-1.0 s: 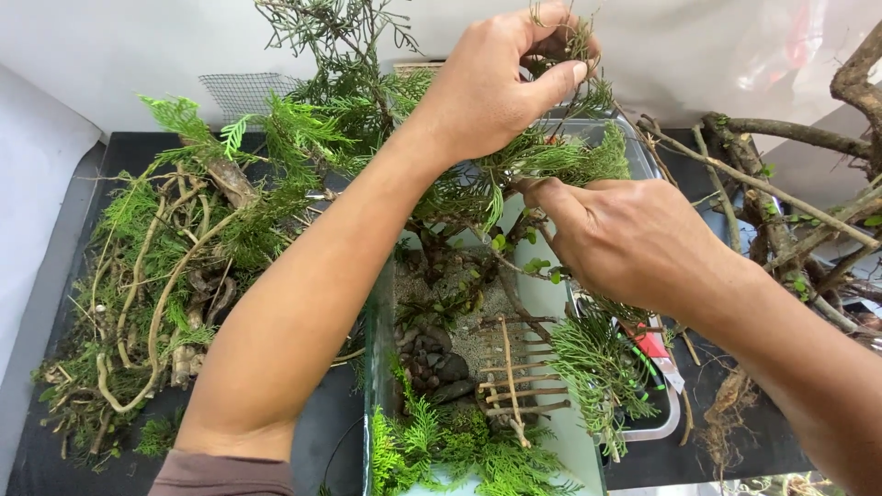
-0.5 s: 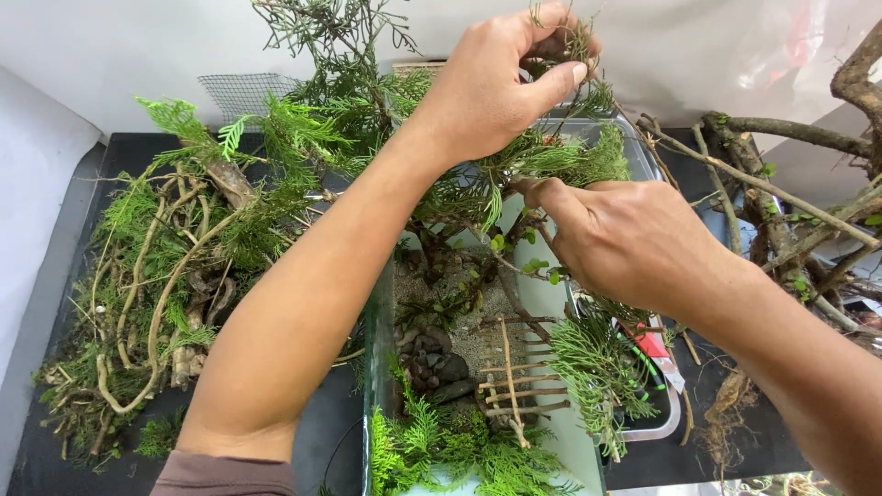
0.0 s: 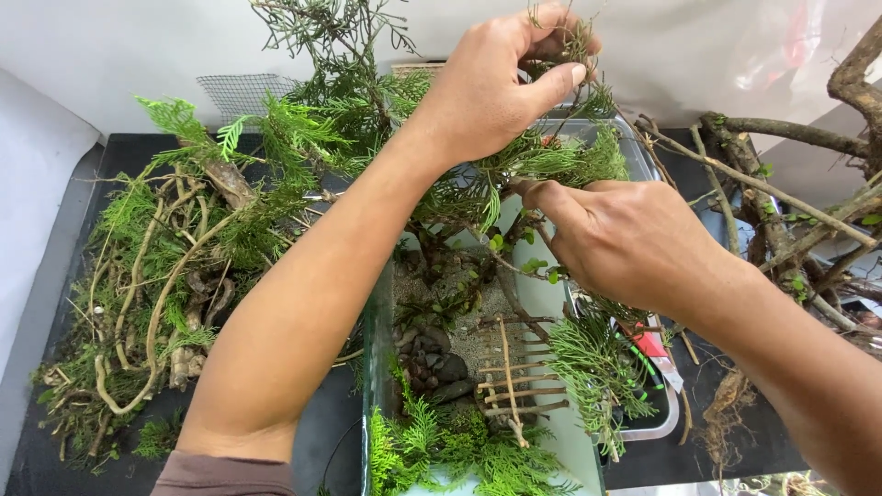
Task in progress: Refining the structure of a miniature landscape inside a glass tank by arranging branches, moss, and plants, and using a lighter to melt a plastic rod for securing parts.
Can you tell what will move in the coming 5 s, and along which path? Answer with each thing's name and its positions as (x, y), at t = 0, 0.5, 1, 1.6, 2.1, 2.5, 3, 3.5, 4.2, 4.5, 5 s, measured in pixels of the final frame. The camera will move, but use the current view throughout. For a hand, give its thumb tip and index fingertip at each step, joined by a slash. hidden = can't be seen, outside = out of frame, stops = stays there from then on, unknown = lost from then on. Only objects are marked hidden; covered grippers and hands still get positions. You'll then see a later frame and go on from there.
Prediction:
left hand: (581, 70)/(590, 58) (584, 71)/(593, 54) (588, 67)/(596, 49) (587, 69)/(598, 50) (584, 69)/(596, 49) (588, 69)/(598, 43) (586, 71)/(599, 45) (590, 71)/(600, 44) (590, 69)/(604, 38) stops
right hand: (558, 221)/(530, 188) (556, 220)/(532, 191) (556, 221)/(530, 194) (557, 242)/(538, 224) (558, 240)/(532, 223) (564, 232)/(539, 220) (558, 229)/(546, 215) (572, 222)/(531, 191) (566, 219)/(529, 183) (564, 216)/(530, 184) (555, 218)/(527, 182)

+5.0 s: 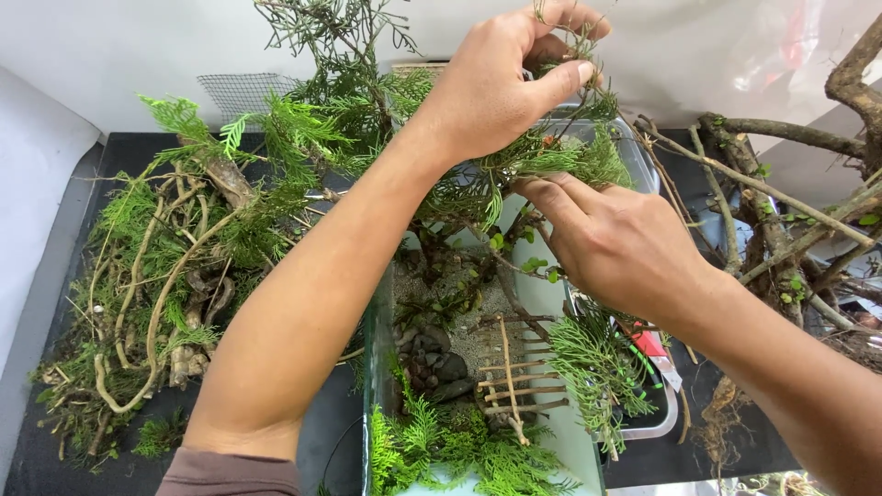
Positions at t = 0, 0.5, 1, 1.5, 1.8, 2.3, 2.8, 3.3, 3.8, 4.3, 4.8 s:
left hand: (588, 70)/(602, 37) (588, 70)/(605, 34) (590, 69)/(604, 32) (590, 71)/(605, 36) (595, 70)/(605, 43) (596, 55)/(602, 14) (584, 17)/outside (573, 20)/outside (583, 32)/outside (588, 51)/(596, 7) (585, 47)/outside
right hand: (554, 217)/(526, 181) (555, 216)/(528, 178) (566, 212)/(535, 195) (586, 208)/(563, 196) (697, 93)/(675, 77) (672, 78)/(610, 88) (666, 81)/(591, 103) (661, 96)/(606, 96) (658, 100)/(596, 99) (590, 136)/(592, 99) (582, 131)/(587, 100)

